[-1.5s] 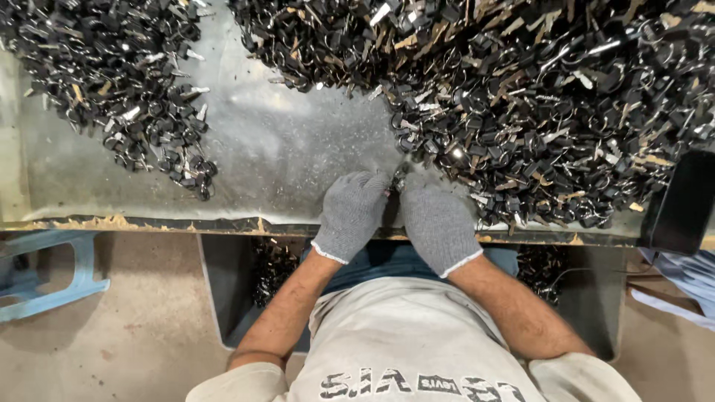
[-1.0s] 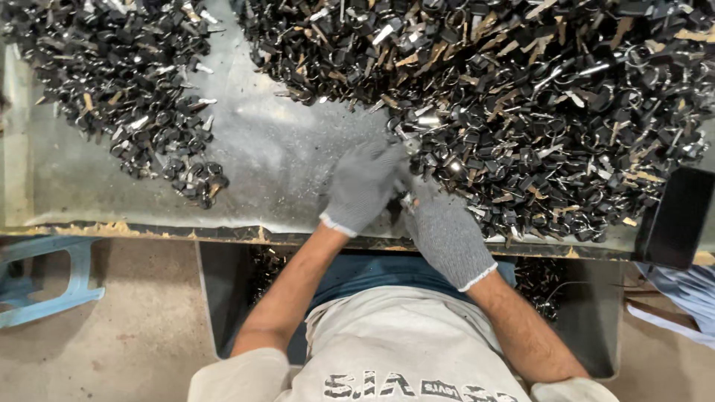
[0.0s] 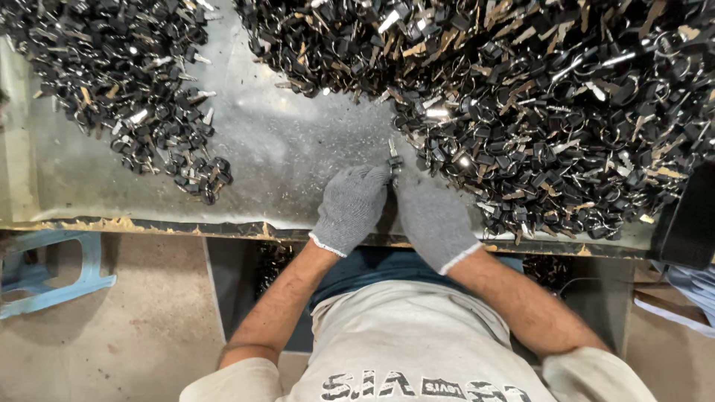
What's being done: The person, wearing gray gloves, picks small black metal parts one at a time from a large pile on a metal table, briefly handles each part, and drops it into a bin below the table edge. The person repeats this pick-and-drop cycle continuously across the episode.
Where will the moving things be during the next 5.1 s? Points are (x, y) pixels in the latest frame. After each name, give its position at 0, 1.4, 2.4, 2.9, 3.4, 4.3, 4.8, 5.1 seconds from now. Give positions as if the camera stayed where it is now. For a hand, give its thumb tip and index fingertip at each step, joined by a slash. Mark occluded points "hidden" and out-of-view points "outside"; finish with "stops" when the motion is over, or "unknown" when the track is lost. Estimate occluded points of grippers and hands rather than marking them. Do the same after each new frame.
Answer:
black-headed keys on a ring: (394, 164) (402, 180) (402, 178) (398, 176) (399, 182) (220, 157) stops
black-headed keys on a ring: hidden hidden hidden hidden hidden (409, 128) (397, 172) (400, 176)
small silver metal tool: hidden (408, 201) (422, 198) hidden hidden (409, 189) (418, 187) (418, 190)
left hand: (384, 185)/(388, 170) (386, 199)/(383, 186) (388, 192)/(378, 164) (388, 193)/(384, 182) (385, 203)/(380, 194) (403, 135)/(404, 101) (389, 198)/(389, 180) (390, 196)/(389, 179)
right hand: (410, 202)/(413, 184) (410, 212)/(419, 191) (423, 215)/(435, 191) (407, 191)/(419, 189) (415, 205)/(421, 195) (414, 205)/(421, 174) (414, 205)/(420, 193) (411, 199)/(420, 178)

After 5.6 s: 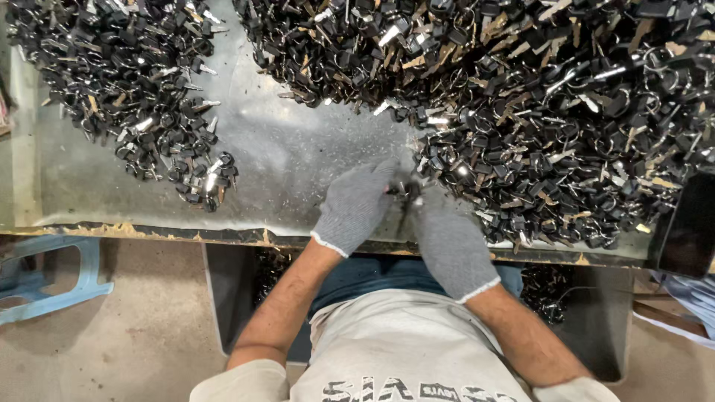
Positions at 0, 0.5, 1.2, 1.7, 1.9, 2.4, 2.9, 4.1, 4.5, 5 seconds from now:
black-headed keys on a ring: (406, 189) (402, 182) (401, 181) (400, 198) (402, 198) (272, 173) (217, 133) stops
black-headed keys on a ring: hidden hidden hidden hidden hidden hidden (395, 176) (397, 176) (396, 179) (400, 191)
small silver metal tool: (417, 202) hidden hidden (414, 209) (413, 207) (412, 202) (412, 218) (414, 197) (411, 188) (400, 204)
left hand: (388, 188)/(398, 161) (383, 199)/(386, 188) (382, 203)/(391, 188) (383, 210)/(383, 189) (389, 215)/(385, 207) (356, 176)/(352, 181) (400, 184)/(398, 157) (383, 200)/(387, 185) (385, 203)/(384, 191) (389, 208)/(384, 204)
right hand: (422, 221)/(428, 209) (415, 212)/(416, 199) (417, 205)/(425, 196) (418, 220)/(420, 186) (417, 219)/(421, 208) (409, 213)/(418, 181) (411, 229)/(422, 185) (410, 208)/(413, 191) (406, 205)/(418, 200) (409, 215)/(417, 205)

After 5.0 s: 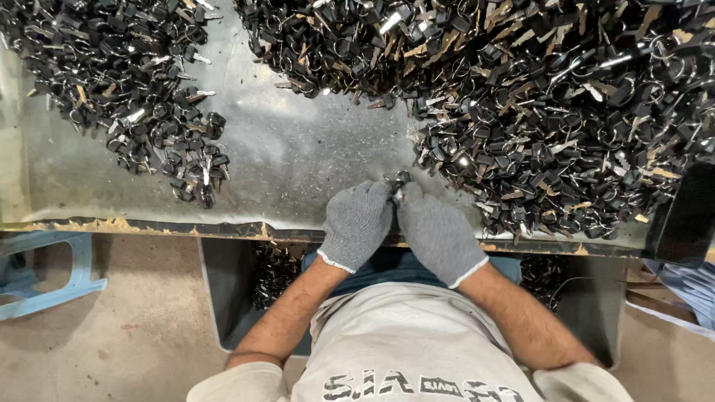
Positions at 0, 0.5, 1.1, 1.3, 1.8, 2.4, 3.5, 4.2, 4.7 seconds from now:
black-headed keys on a ring: (399, 183) (391, 180) (403, 178) (402, 178) (265, 145) (223, 133) stops
small silver metal tool: (399, 196) (389, 212) (423, 189) (419, 190) (409, 191) (412, 195) hidden (420, 199) (406, 196)
left hand: (388, 201)/(383, 196) (381, 180)/(388, 156) (389, 188)/(393, 165) (388, 197)/(389, 180) (374, 146)/(370, 122) (388, 192)/(381, 175) (390, 194)/(391, 182) (380, 193)/(383, 165) (383, 200)/(383, 186)
right hand: (408, 207)/(416, 197) (395, 228)/(404, 216) (421, 202)/(428, 197) (416, 204)/(424, 179) (409, 203)/(418, 173) (412, 210)/(416, 166) (410, 194)/(409, 162) (417, 208)/(420, 172) (406, 209)/(412, 201)

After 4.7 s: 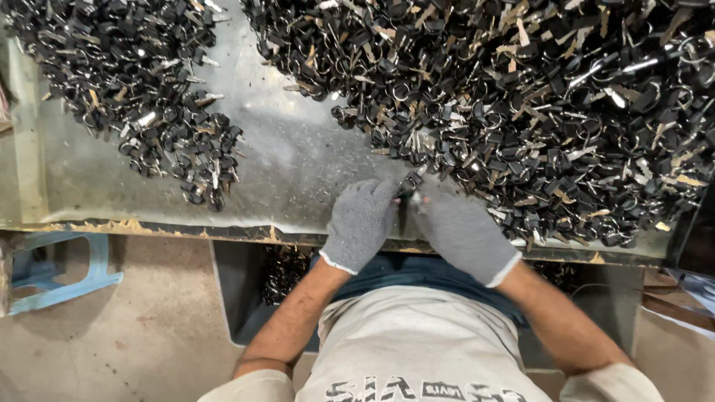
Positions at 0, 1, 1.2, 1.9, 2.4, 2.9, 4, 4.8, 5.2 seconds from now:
black-headed keys on a ring: (409, 184) (411, 197) (403, 196) (214, 76) stops
black-headed keys on a ring: hidden hidden hidden hidden (418, 193) (402, 180) (413, 192) (404, 176) (404, 182)
small silver metal tool: (416, 199) hidden hidden (421, 208) (414, 215) (416, 203) (426, 202) (403, 195) hidden
left hand: (392, 202)/(392, 188) (393, 211)/(391, 196) (394, 212)/(391, 199) (425, 177)/(423, 165) (414, 201)/(412, 168) (395, 206)/(393, 186) (403, 218)/(394, 209) (391, 199)/(393, 177) (390, 202)/(391, 178)
right hand: (415, 211)/(422, 204) (426, 215)/(438, 200) (424, 215)/(430, 205) (423, 220)/(434, 201) (429, 234)/(432, 208) (419, 223)/(424, 183) (425, 214)/(433, 190) (409, 211)/(416, 194) (423, 207)/(427, 200)

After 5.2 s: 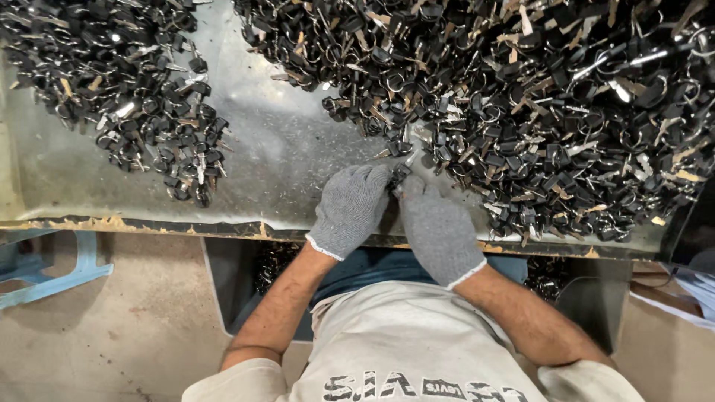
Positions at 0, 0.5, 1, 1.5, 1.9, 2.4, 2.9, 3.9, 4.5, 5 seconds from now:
black-headed keys on a ring: (399, 174) (403, 173) (404, 165) (405, 168) (401, 185) (401, 182) (393, 180) (224, 124) stops
black-headed keys on a ring: (397, 147) (397, 147) (397, 147) (397, 147) (397, 147) (397, 147) (397, 147) (398, 170) (395, 174) (401, 172)
left hand: (384, 195)/(385, 170) (388, 189)/(386, 174) (387, 188)/(387, 166) (381, 194)/(391, 169) (382, 197)/(380, 185) (382, 201)/(395, 182) (377, 197)/(382, 179) (381, 188)/(386, 170) (381, 195)/(369, 192) (384, 176)/(385, 161)
right hand: (418, 200)/(422, 193) (412, 195)/(421, 194) (412, 194)/(425, 182) (400, 205)/(411, 194) (416, 207)/(424, 186) (407, 209)/(414, 205) (410, 202)/(416, 166) (416, 191)/(419, 174) (410, 190)/(424, 183) (417, 204)/(425, 192)

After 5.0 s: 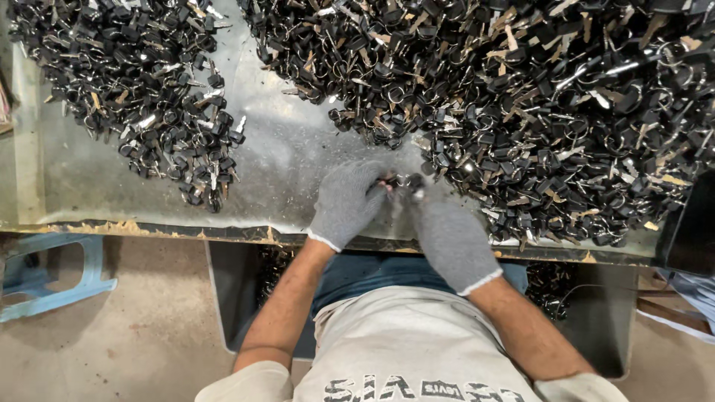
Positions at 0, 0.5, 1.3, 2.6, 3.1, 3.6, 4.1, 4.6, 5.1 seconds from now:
black-headed keys on a ring: (402, 182) (402, 175) (396, 176) (375, 179) (226, 154) stops
black-headed keys on a ring: hidden hidden hidden hidden hidden (424, 171) (393, 188) (398, 184) (394, 171)
left hand: (386, 186)/(387, 172) (384, 194)/(385, 183) (379, 195)/(385, 172) (375, 191)/(371, 195) (402, 177)/(408, 160) (409, 169)/(436, 140) (386, 199)/(388, 175) (389, 201)/(393, 190) (389, 200)/(390, 186)
right hand: (418, 214)/(425, 203) (417, 208)/(422, 196) (414, 209)/(420, 191) (416, 210)/(423, 195) (416, 215)/(428, 180) (407, 222)/(413, 184) (417, 205)/(421, 197) (421, 211)/(423, 200) (417, 211)/(421, 191)

